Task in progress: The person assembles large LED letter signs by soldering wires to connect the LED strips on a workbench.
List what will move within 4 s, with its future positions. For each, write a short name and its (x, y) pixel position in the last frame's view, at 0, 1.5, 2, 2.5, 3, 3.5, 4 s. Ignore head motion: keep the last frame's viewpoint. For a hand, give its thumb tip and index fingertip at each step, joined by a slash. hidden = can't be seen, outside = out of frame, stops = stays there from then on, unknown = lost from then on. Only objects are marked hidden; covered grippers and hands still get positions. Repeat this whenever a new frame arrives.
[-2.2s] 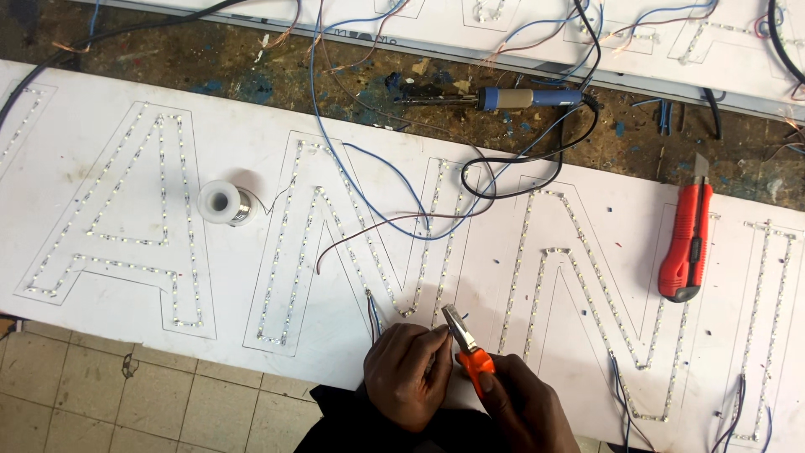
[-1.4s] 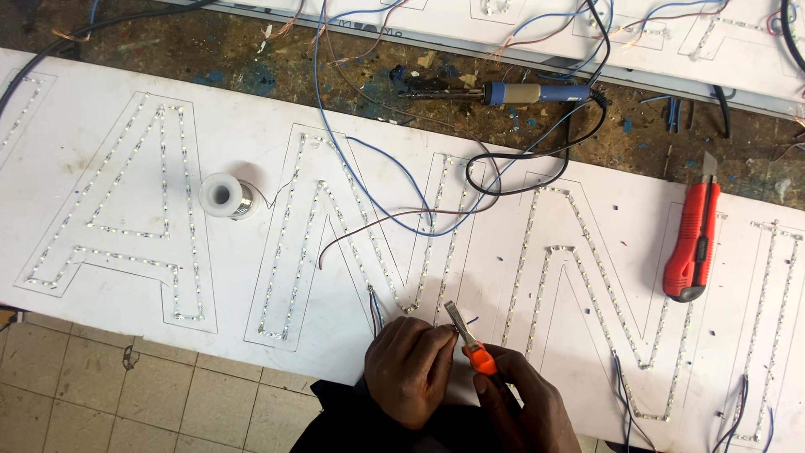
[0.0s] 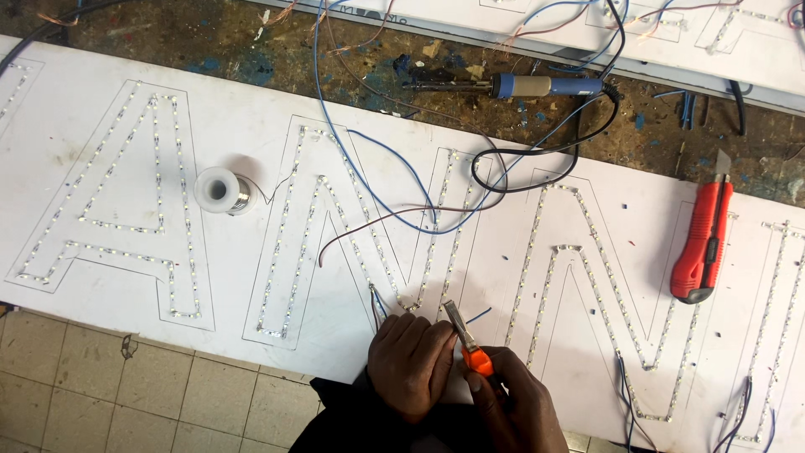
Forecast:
orange-handled pliers: (475, 357) (475, 359) (478, 363) (475, 354) (492, 369) (487, 402) (486, 399)
short blue lead wire: (454, 330) (451, 330) (453, 334) (448, 328) (445, 331) (437, 357) (437, 350)
left hand: (451, 335)/(449, 332) (445, 335)/(443, 341) (448, 336)/(442, 347) (443, 331)/(439, 342) (435, 332)/(435, 348) (429, 328)/(402, 367) (426, 327)/(400, 364)
right hand: (471, 375)/(465, 362) (473, 378)/(462, 358) (479, 379)/(464, 363) (478, 369)/(469, 355) (493, 385)/(485, 377) (488, 422)/(484, 411) (490, 422)/(493, 423)

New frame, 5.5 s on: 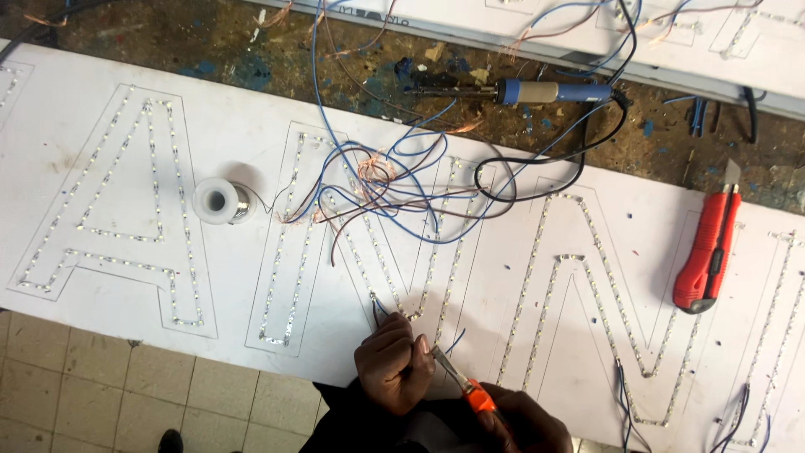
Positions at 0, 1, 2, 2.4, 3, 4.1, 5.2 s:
orange-handled pliers: (477, 396) (469, 372) (465, 369) (463, 365) (461, 364) (464, 364) (489, 332)
short blue lead wire: (435, 357) (434, 340) (437, 347) (434, 343) (435, 344) (437, 343) (425, 347)
left hand: (423, 337)/(395, 373) (424, 341)/(422, 358) (438, 346)/(429, 358) (433, 345)/(425, 360) (438, 348)/(432, 354) (438, 349)/(430, 360) (424, 352)/(419, 371)
right hand: (482, 415)/(474, 394) (468, 393)/(490, 410) (463, 391)/(454, 369) (460, 385)/(452, 366) (461, 387)/(454, 363) (459, 384)/(455, 358) (484, 348)/(480, 325)

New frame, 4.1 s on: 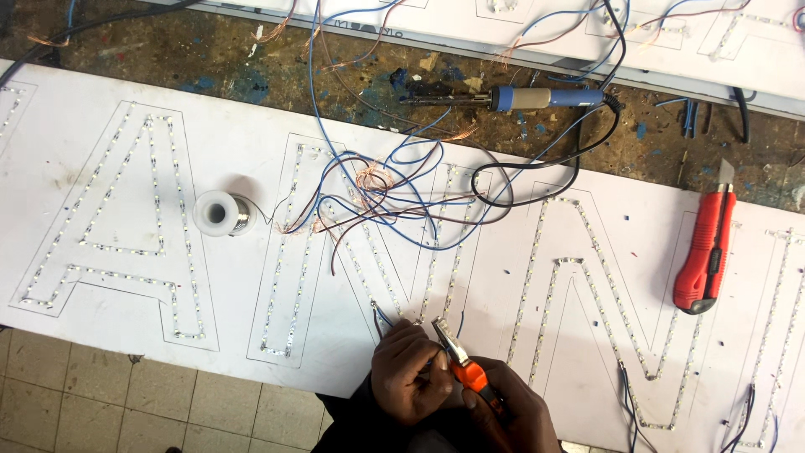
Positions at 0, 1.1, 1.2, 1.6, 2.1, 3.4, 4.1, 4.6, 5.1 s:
orange-handled pliers: (469, 372) (494, 339) (584, 315) (516, 307) (510, 295) stops
short blue lead wire: (441, 351) (430, 355) (421, 358) (440, 351) (458, 338) (441, 342) (449, 342) (462, 345) (468, 347)
left hand: (443, 357)/(435, 368) (429, 361)/(424, 380) (419, 362)/(408, 383) (432, 353)/(447, 357) (449, 350)/(457, 342) (437, 348)/(445, 343) (436, 352)/(446, 354) (452, 349)/(459, 346) (458, 335)/(447, 356)
right hand: (465, 393)/(460, 366) (489, 355)/(484, 333) (576, 326)/(565, 328) (500, 315)/(533, 312) (471, 322)/(456, 330) (759, 256)/(704, 254) (467, 337)/(457, 335) (467, 345)/(479, 354) (494, 347)/(514, 366)

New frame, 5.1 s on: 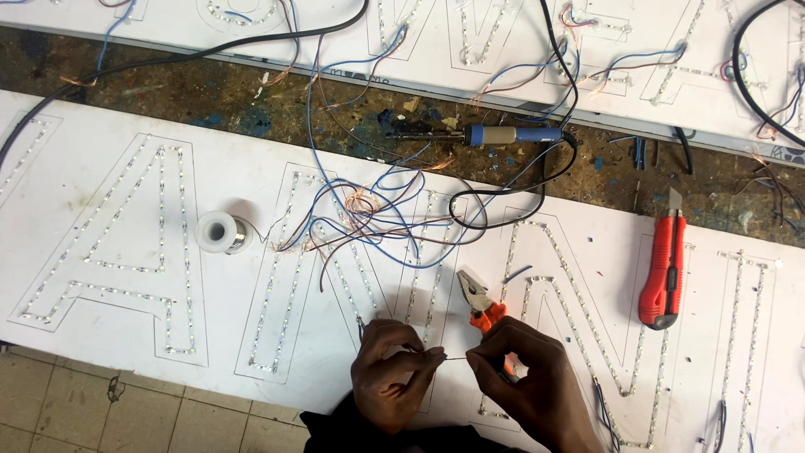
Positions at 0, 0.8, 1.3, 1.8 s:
short blue lead wire: (449, 359) (452, 354) (449, 342) (468, 322)
left hand: (439, 346)/(429, 366) (449, 357)/(458, 345) (444, 329)/(440, 342) (465, 347)/(457, 319)
right hand: (475, 359)/(493, 377) (453, 355)/(461, 355) (456, 339)/(465, 342) (478, 328)/(484, 332)

